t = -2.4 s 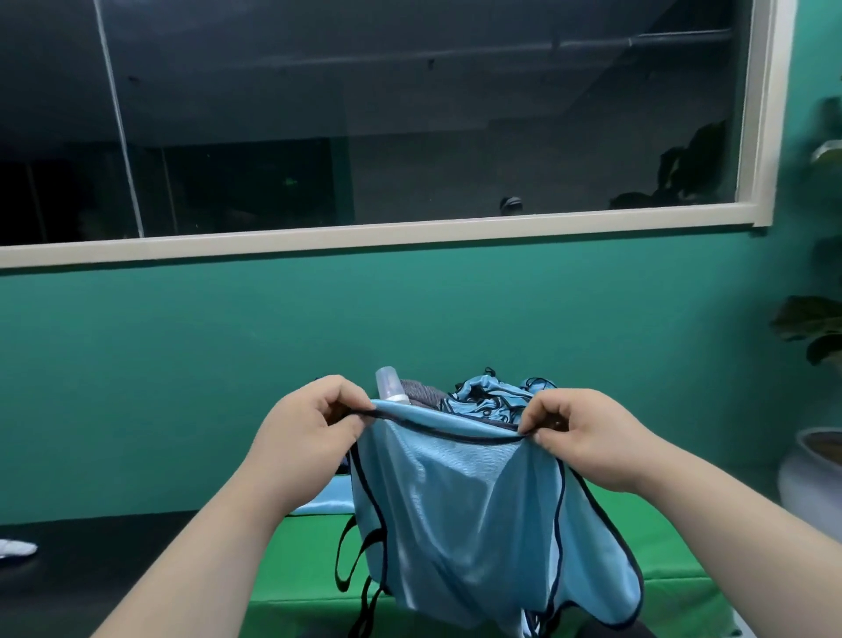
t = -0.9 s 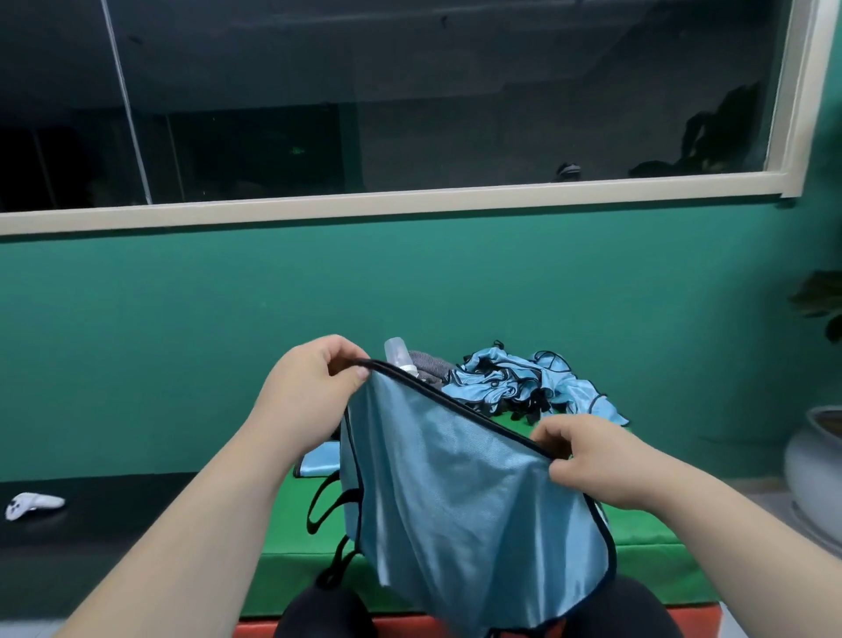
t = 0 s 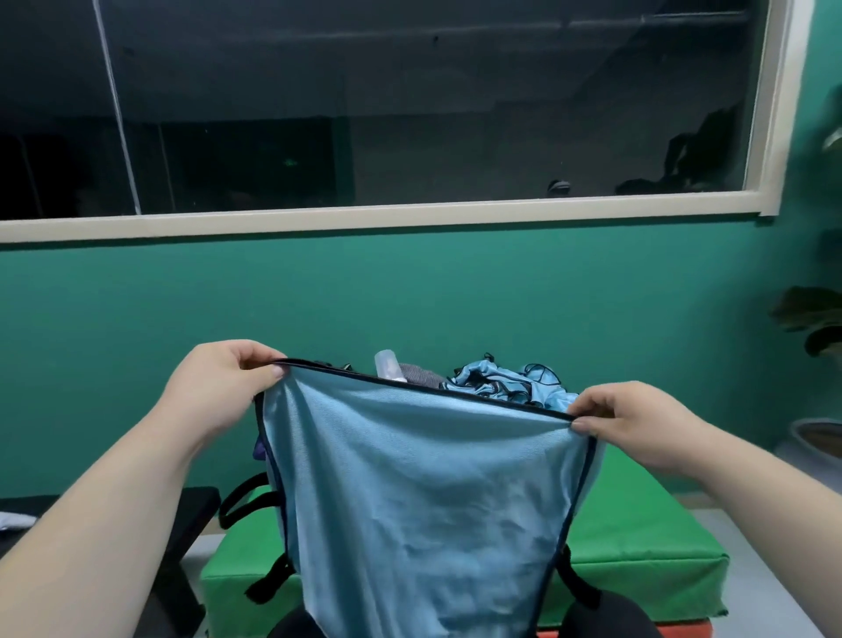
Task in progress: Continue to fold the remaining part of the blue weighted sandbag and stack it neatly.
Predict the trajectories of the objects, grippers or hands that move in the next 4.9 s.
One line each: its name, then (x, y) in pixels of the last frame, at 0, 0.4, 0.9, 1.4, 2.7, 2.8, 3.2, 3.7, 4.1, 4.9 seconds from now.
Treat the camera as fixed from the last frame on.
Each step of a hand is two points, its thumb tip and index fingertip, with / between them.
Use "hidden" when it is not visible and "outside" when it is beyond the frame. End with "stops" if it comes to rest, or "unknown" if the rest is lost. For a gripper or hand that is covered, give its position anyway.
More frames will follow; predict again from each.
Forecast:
light blue fabric vest with black trim: (424, 513) (427, 504) (439, 501) (445, 452) (466, 435) (469, 471) (471, 517) (459, 501) (456, 488) (452, 498)
left hand: (281, 371)/(289, 368) (285, 376)/(279, 375) (299, 379)/(301, 384) (325, 344)/(323, 344) (349, 432)/(357, 435) (348, 459)/(355, 462) (347, 496)/(349, 501) (362, 450)/(365, 453) (375, 428)/(377, 429) (408, 543)/(404, 541)
right hand: (570, 427)/(569, 425) (596, 389)/(561, 379) (600, 373)/(580, 377) (564, 325)/(559, 333) (605, 402)/(579, 401) (609, 432)/(589, 435) (611, 480)/(588, 480) (555, 437)/(540, 439) (528, 419)/(518, 419) (490, 512)/(489, 498)

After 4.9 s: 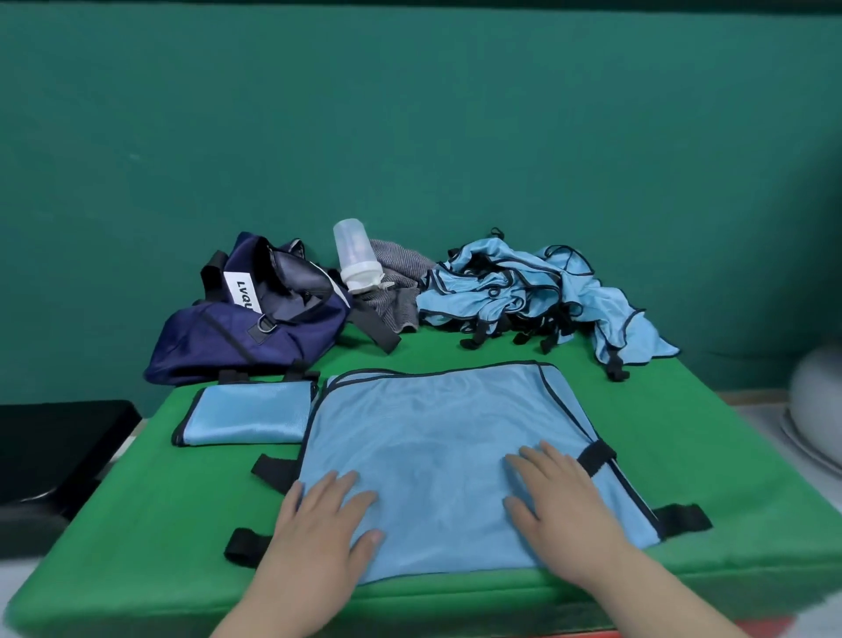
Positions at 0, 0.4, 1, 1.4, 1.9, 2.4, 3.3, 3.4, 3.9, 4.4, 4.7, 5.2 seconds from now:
light blue fabric vest with black trim: (454, 467) (454, 467) (449, 464) (451, 449) (456, 448) (454, 450) (456, 449) (450, 456) stops
left hand: (377, 540)/(373, 522) (364, 519)/(368, 470) (392, 423)/(385, 412) (384, 408)/(378, 398) (380, 408)/(376, 393) (378, 403)/(372, 388) (380, 405)/(356, 371) (379, 404)/(362, 371) (416, 457)/(419, 418) (420, 536)/(423, 476) (420, 533)/(424, 472) (374, 574)/(367, 549)
right hand: (514, 492)/(505, 454) (536, 501)/(533, 460) (527, 400)/(532, 387) (530, 394)/(533, 390) (550, 394)/(559, 395) (546, 396)/(558, 389) (541, 397)/(554, 396) (540, 393)/(553, 400) (511, 420)/(514, 390) (520, 507)/(522, 473) (570, 487)/(581, 447) (608, 537)/(594, 500)

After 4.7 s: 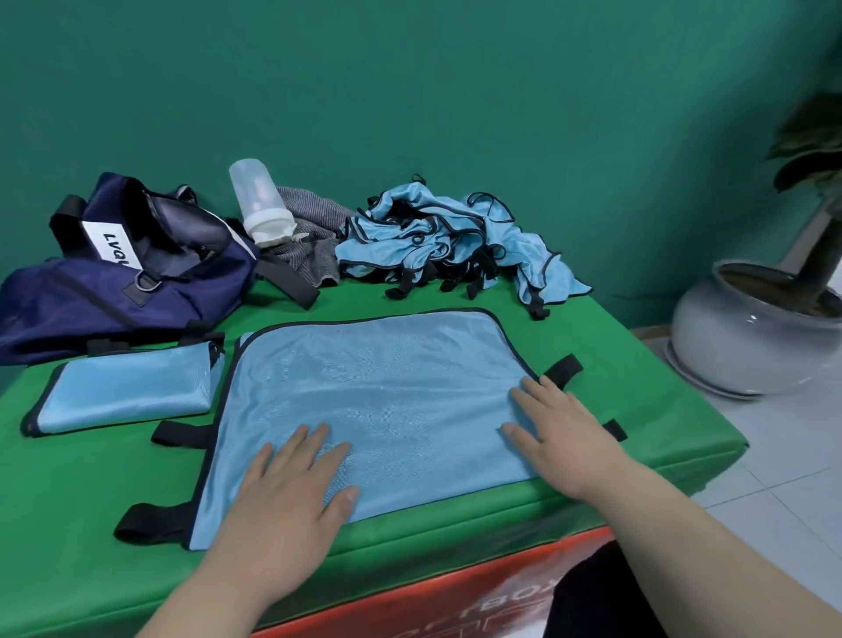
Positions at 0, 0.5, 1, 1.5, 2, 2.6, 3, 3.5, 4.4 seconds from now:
light blue fabric vest with black trim: (375, 408) (375, 408) (389, 411) (390, 408) (422, 450) (425, 430) (415, 416) (404, 409) (408, 407)
left hand: (350, 488)/(353, 426) (300, 539)/(293, 515) (233, 561)/(229, 510) (196, 550)/(219, 512) (206, 617)/(232, 571) (237, 433)/(238, 410) (301, 378)/(288, 370) (323, 443)/(320, 404) (244, 408)/(274, 378)
right hand: (502, 421)/(510, 383) (539, 462)/(524, 431) (565, 462)/(558, 445) (567, 451)/(565, 448) (638, 483)/(644, 498) (577, 343)/(582, 353) (514, 332)/(517, 311) (492, 392)/(491, 357) (301, 471)/(308, 438)

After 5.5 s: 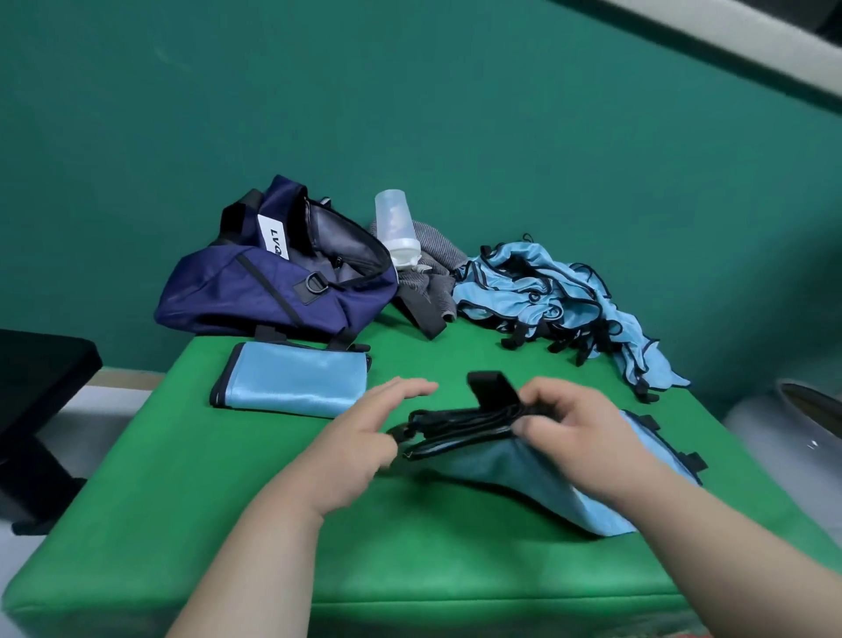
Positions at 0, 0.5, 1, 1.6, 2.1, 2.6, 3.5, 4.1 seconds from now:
light blue fabric vest with black trim: (553, 474) (624, 450) (649, 472) (486, 468) (474, 486) (474, 486) (470, 472) (470, 469)
left hand: (389, 456)/(443, 388) (590, 445)/(609, 396) (771, 265)/(727, 269) (472, 327)/(460, 337) (470, 352)/(443, 335) (572, 547)/(511, 552) (516, 634)/(534, 611) (501, 626)/(524, 591)
right hand: (514, 430)/(511, 426) (771, 398)/(716, 385) outside (541, 335)/(546, 345) (541, 357)/(536, 346) (594, 464)/(586, 450) (649, 620)/(635, 596) outside/(612, 588)

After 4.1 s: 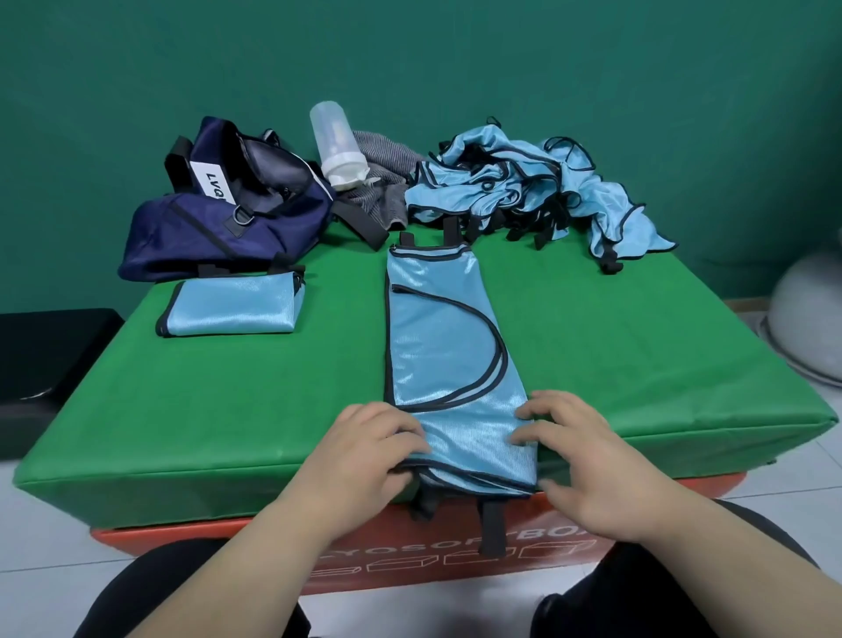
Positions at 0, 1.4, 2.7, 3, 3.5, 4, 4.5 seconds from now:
light blue fabric vest with black trim: (450, 368) (458, 375) (460, 401) (460, 393) (452, 360) stops
left hand: (407, 477)/(425, 449) (402, 420)/(427, 393) (403, 532)/(410, 502) (396, 407)/(407, 386) (395, 279)/(402, 272) (446, 330)/(440, 300) (443, 349)/(432, 283)
right hand: (548, 480)/(510, 439) (518, 422)/(525, 395) (572, 520)/(577, 498) (530, 397)/(540, 377) (476, 277)/(479, 270) (448, 322)/(444, 304) (454, 325)/(452, 273)

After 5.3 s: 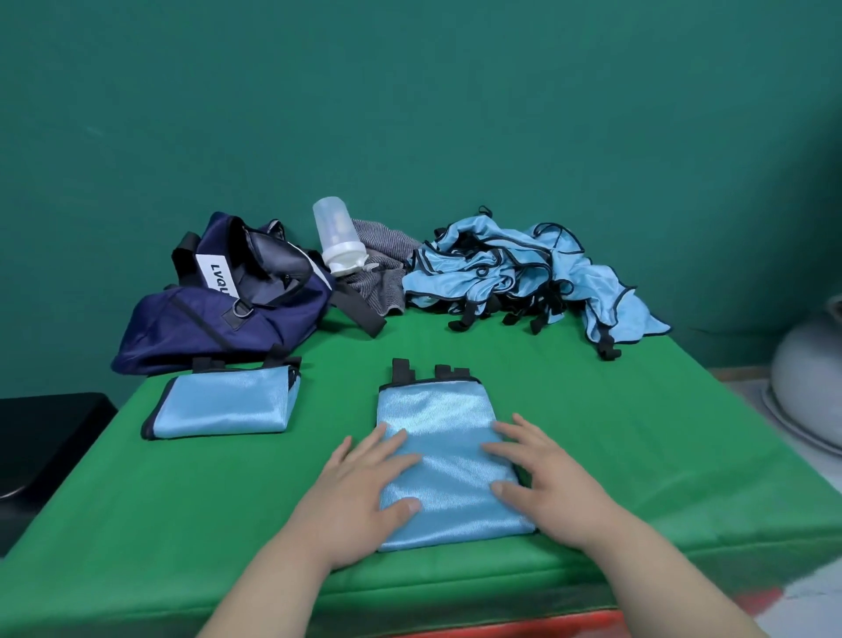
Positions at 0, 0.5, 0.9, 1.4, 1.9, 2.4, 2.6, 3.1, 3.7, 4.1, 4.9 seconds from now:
light blue fabric vest with black trim: (450, 460) (450, 460) (442, 448) (437, 459) (433, 464) (426, 465) (426, 465) (422, 499) (419, 525) (404, 508) (213, 377)
left hand: (420, 496)/(426, 446) (420, 566)/(423, 501) (413, 526)/(420, 491) (382, 465)/(376, 476) (388, 445)/(373, 417) (420, 479)/(424, 445) (407, 475)/(403, 419) (380, 475)/(394, 442) (377, 497)/(394, 485) (365, 482)/(375, 451) (174, 354)/(181, 333)
right hand: (491, 483)/(477, 442) (486, 565)/(473, 520) (482, 481)/(481, 484) (485, 463)/(498, 463) (465, 428)/(467, 414) (436, 462)/(431, 436) (443, 457)/(457, 404) (451, 460)/(444, 437) (449, 495)/(450, 480) (443, 484)/(441, 463) (265, 348)/(255, 337)

